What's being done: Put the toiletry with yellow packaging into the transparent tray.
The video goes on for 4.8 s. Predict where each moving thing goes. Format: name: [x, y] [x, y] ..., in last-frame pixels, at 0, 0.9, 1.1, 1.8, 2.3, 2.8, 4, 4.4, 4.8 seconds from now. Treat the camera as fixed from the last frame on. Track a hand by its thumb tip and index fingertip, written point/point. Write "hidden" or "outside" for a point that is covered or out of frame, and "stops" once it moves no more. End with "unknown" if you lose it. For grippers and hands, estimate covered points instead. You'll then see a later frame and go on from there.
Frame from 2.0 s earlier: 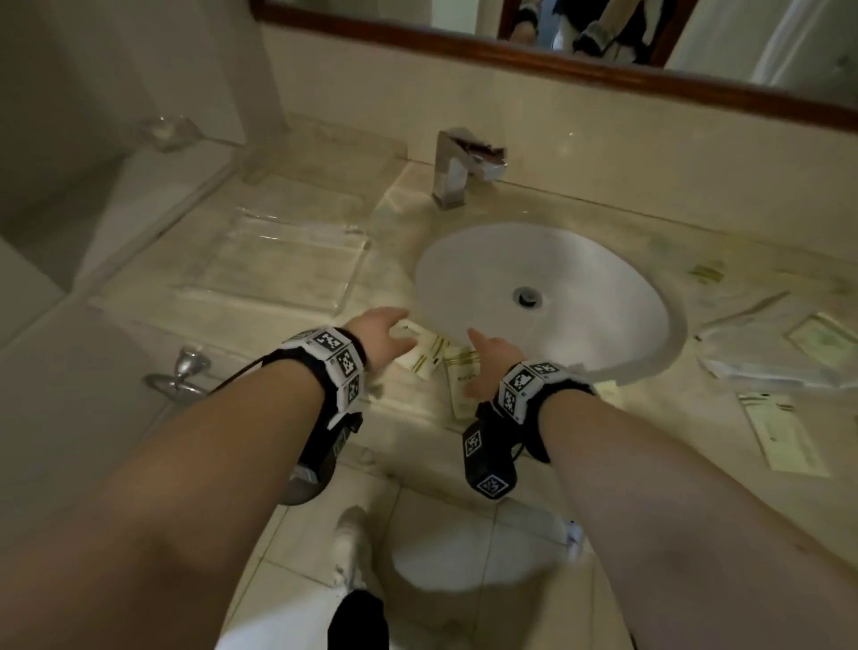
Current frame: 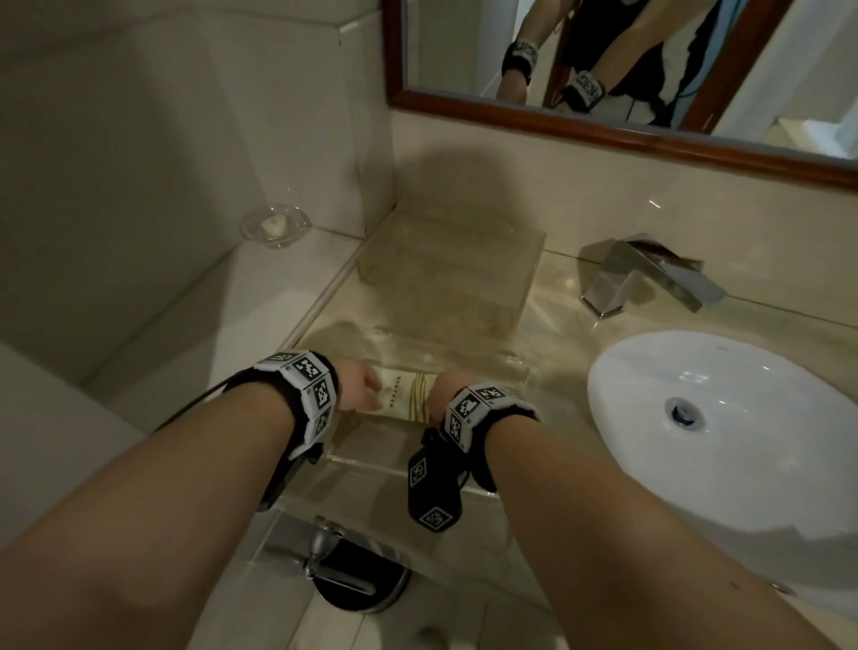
yellow toiletry packet: [404, 394] [424, 419] [424, 419] hidden hidden hidden hidden hidden hidden
yellow toiletry packet: [722, 615] [722, 615] [611, 533] [527, 437] [408, 394] [401, 395] [393, 393] stops
left hand: [383, 402]/[377, 385] [593, 468]/[574, 441] [603, 491]/[581, 462] [490, 425]/[483, 399] [370, 410]/[398, 345] [366, 414]/[394, 363] [657, 458]/[639, 430] outside outside
right hand: [434, 408]/[441, 398] [627, 543]/[633, 499] [635, 556]/[632, 518] [562, 429]/[550, 423] [429, 395]/[439, 408] [419, 397]/[431, 409] [783, 474]/[770, 474] outside outside

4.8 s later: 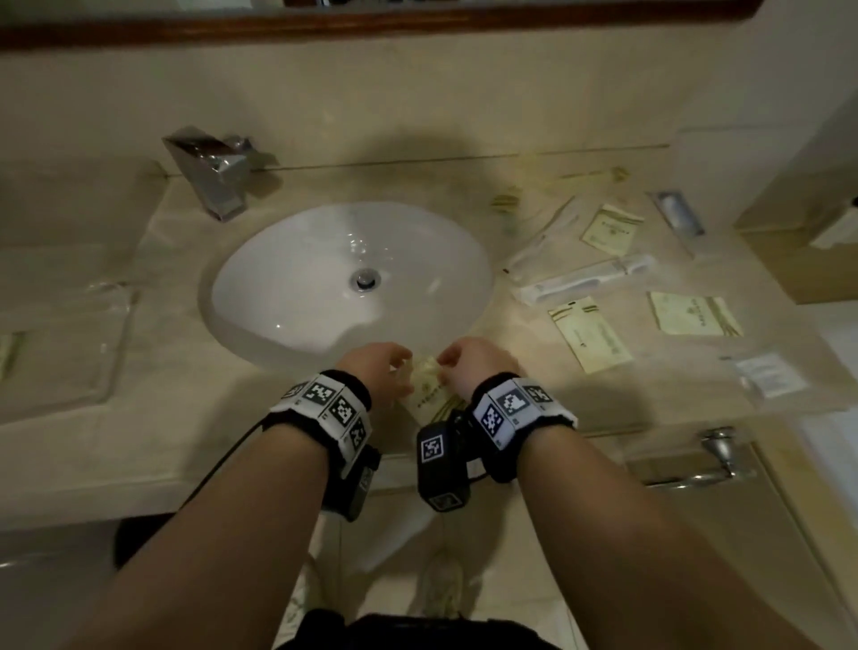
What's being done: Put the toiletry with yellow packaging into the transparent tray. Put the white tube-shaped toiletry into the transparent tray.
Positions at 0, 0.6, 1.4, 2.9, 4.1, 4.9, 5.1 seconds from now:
yellow toiletry packet: [429, 391] [339, 323] [22, 359] [48, 342] hidden hidden outside
yellow toiletry packet: [589, 334] [589, 334] hidden hidden [583, 323] [430, 281] [291, 283]
left hand: [409, 384]/[406, 351] [304, 325]/[304, 333] outside outside/[11, 292] [499, 321]/[498, 296] [413, 268]/[413, 252] [266, 270]/[268, 267]
right hand: [440, 363]/[435, 360] [362, 317]/[364, 314] [15, 348]/[22, 355] [37, 333]/[63, 326] [571, 337]/[616, 319] [455, 263]/[447, 251] [323, 258]/[318, 254]

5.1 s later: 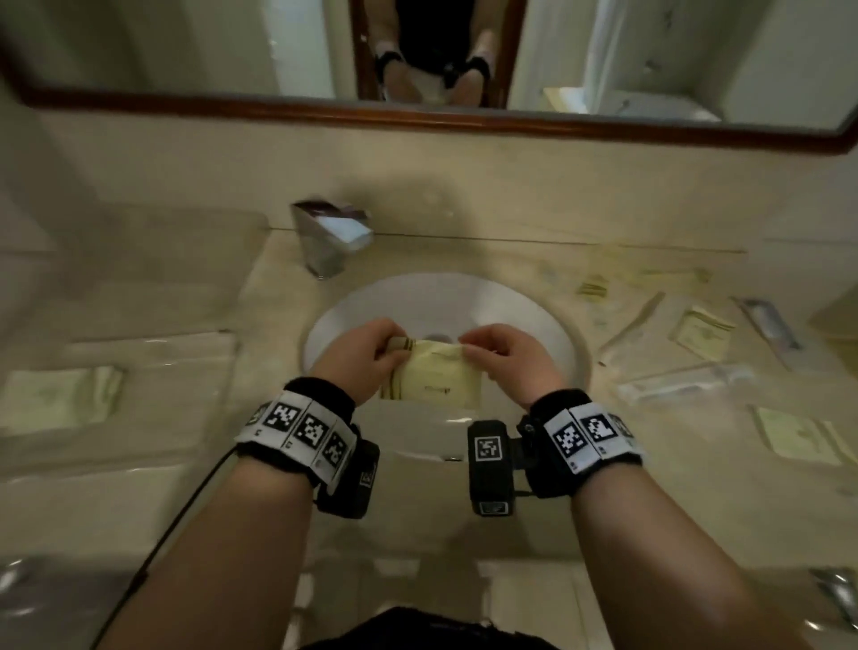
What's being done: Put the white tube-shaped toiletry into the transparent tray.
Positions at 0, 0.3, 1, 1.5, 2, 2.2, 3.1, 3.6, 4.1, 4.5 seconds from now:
yellow toiletry packet: [433, 371] [197, 364] [122, 380] [128, 382] [152, 381] [165, 379] [244, 384] stops
yellow toiletry packet: [806, 440] [806, 440] [806, 440] [806, 440] [806, 440] [806, 440] [806, 440] [807, 424] [752, 361] [593, 350]
left hand: [398, 350]/[396, 346] [227, 346]/[228, 320] [136, 402]/[169, 369] [158, 413]/[183, 385] [185, 393]/[208, 367] [192, 397]/[211, 363] [556, 359]/[547, 324] [693, 390]/[671, 361] [679, 358]/[651, 334] [548, 332]/[549, 329]
right hand: [454, 345]/[449, 340] [293, 346]/[292, 344] [211, 365]/[205, 365] [212, 362]/[205, 366] [271, 365]/[267, 366] [301, 366]/[298, 365] [588, 370]/[584, 364] [782, 438]/[806, 430] [765, 365]/[757, 363] [606, 337]/[595, 340]

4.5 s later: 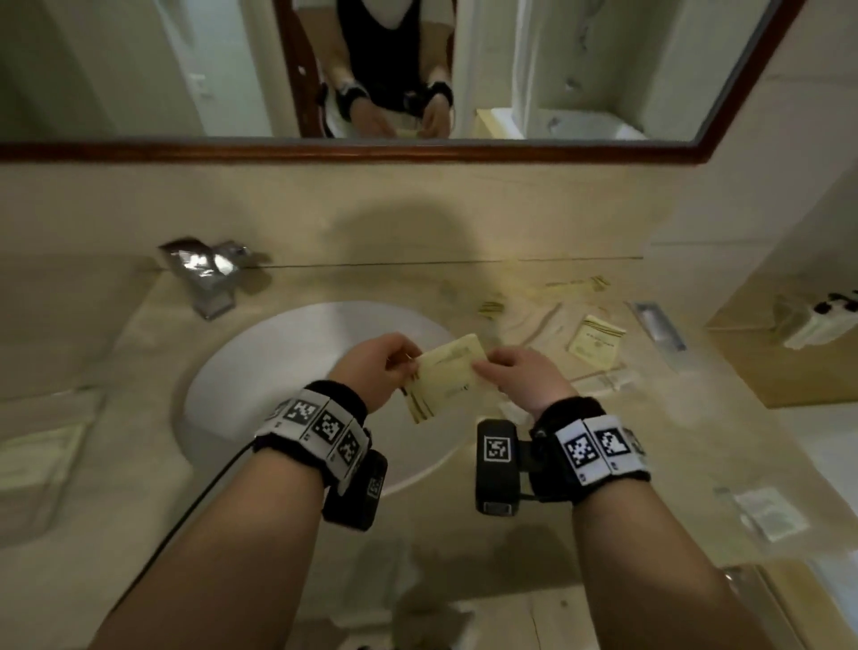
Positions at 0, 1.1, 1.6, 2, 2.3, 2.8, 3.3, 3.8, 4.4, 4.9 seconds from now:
yellow toiletry packet: [445, 377] outside [14, 456] [14, 456] [15, 455] outside stops
yellow toiletry packet: [597, 340] [597, 340] [597, 340] [597, 340] [597, 340] [597, 340] [597, 340] [593, 335] [590, 330] [526, 308]
left hand: [411, 360]/[416, 356] outside/[0, 411] outside/[29, 423] outside/[31, 413] [17, 462]/[38, 397] [221, 404]/[233, 348] [450, 382]/[452, 334] [488, 357]/[476, 320] [477, 346]/[463, 318] [458, 322]/[442, 294]
right hand: [470, 359]/[465, 362] [45, 429]/[62, 416] [40, 476]/[57, 444] [40, 469]/[54, 442] [42, 438]/[57, 420] [250, 390]/[263, 380] [522, 370]/[527, 355] [572, 346]/[592, 331] [597, 335]/[596, 333] [535, 277]/[540, 276]

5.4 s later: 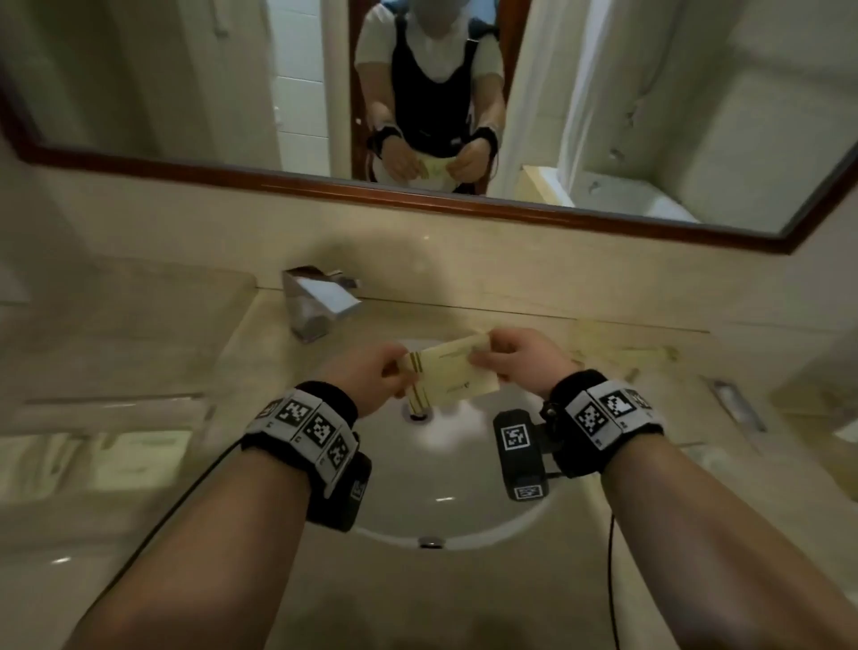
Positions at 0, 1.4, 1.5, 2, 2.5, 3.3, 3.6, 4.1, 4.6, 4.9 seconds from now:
yellow toiletry packet: [450, 373] [112, 457] [112, 459] [110, 455] hidden hidden hidden hidden hidden hidden
white tube toiletry in translucent wrapper: [737, 406] [737, 406] [737, 406] [737, 406] [737, 406] [737, 406] [740, 404] [741, 408] [678, 409] [631, 407]
left hand: [415, 372]/[411, 384] [112, 472]/[153, 405] [112, 474]/[147, 414] [104, 478]/[134, 426] [284, 430]/[296, 389] [582, 429]/[578, 401] [612, 422]/[598, 404] [633, 408]/[613, 390] [632, 400]/[621, 352] [609, 416]/[598, 393]
right hand: [469, 352]/[479, 360] [123, 462]/[151, 427] [127, 486]/[150, 437] [132, 481]/[152, 434] [315, 418]/[334, 372] [666, 420]/[683, 398] [742, 417]/[784, 423] [765, 432]/[762, 435] [733, 415]/[719, 408] [677, 405]/[673, 410]

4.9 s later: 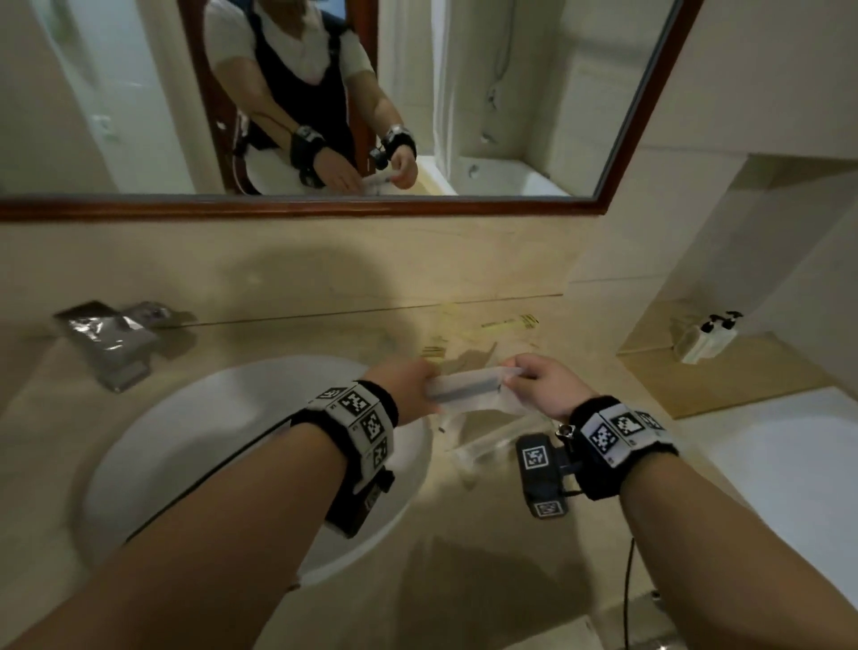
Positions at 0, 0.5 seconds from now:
white tube toiletry in translucent wrapper: [471, 387] [326, 407]
left hand: [443, 403]/[436, 381] [272, 422]/[279, 407]
right hand: [506, 377]/[502, 383] [365, 399]/[357, 396]

